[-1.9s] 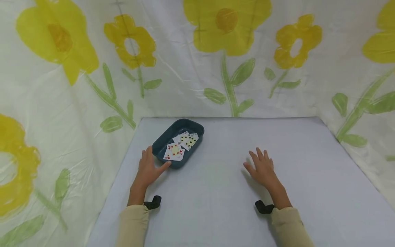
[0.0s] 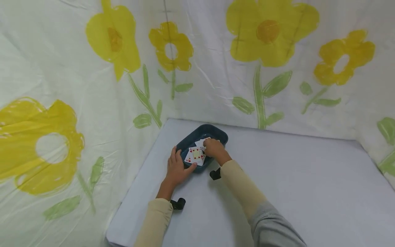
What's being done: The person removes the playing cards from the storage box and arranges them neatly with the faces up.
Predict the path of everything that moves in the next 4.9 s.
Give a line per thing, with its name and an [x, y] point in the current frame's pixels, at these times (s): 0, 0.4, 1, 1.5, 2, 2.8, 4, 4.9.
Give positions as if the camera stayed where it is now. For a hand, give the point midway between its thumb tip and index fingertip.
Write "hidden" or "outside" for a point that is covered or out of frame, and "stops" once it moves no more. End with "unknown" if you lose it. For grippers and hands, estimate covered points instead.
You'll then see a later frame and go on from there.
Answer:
black eight playing card: hidden hidden [207, 148] [207, 142] [215, 141] [241, 156] [236, 158] [237, 158]
right hand: [203, 149] [204, 149] [202, 144] [205, 136] [216, 138] [242, 153] [239, 159] [234, 143]

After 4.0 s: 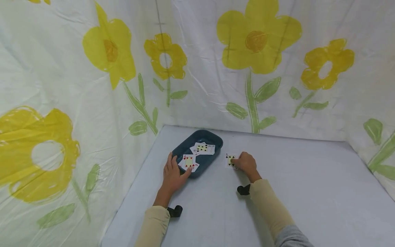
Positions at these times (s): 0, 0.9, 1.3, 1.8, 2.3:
right hand: [234, 162] [229, 147] [213, 138] [202, 143] [200, 144]

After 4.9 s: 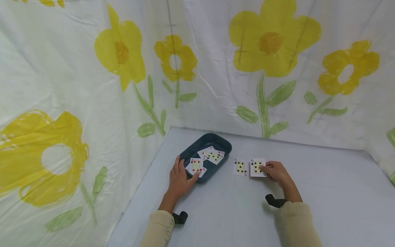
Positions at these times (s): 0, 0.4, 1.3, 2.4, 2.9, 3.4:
right hand: [258, 169] [262, 173] [263, 173] [238, 152] [214, 145] [208, 152]

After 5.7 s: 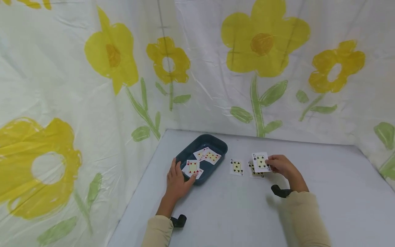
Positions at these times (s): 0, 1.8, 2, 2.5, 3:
black seven playing card: [261, 162] [276, 172] stops
right hand: [263, 162] [281, 171] [275, 166] [236, 147] [214, 150]

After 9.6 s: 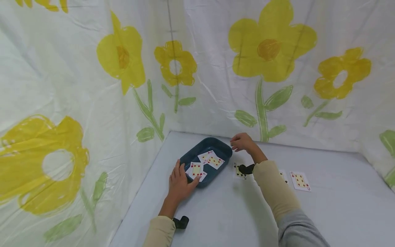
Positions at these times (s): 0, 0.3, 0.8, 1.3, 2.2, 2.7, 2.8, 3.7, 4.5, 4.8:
red eight playing card: [215, 161] [215, 161] [215, 161] [215, 163] [211, 159] [209, 152] [211, 153] [239, 181] [240, 192] [240, 192]
right hand: [229, 143] [215, 149] [213, 156] [212, 160] [211, 155] [211, 151] [213, 151] [242, 179] [243, 191] [244, 191]

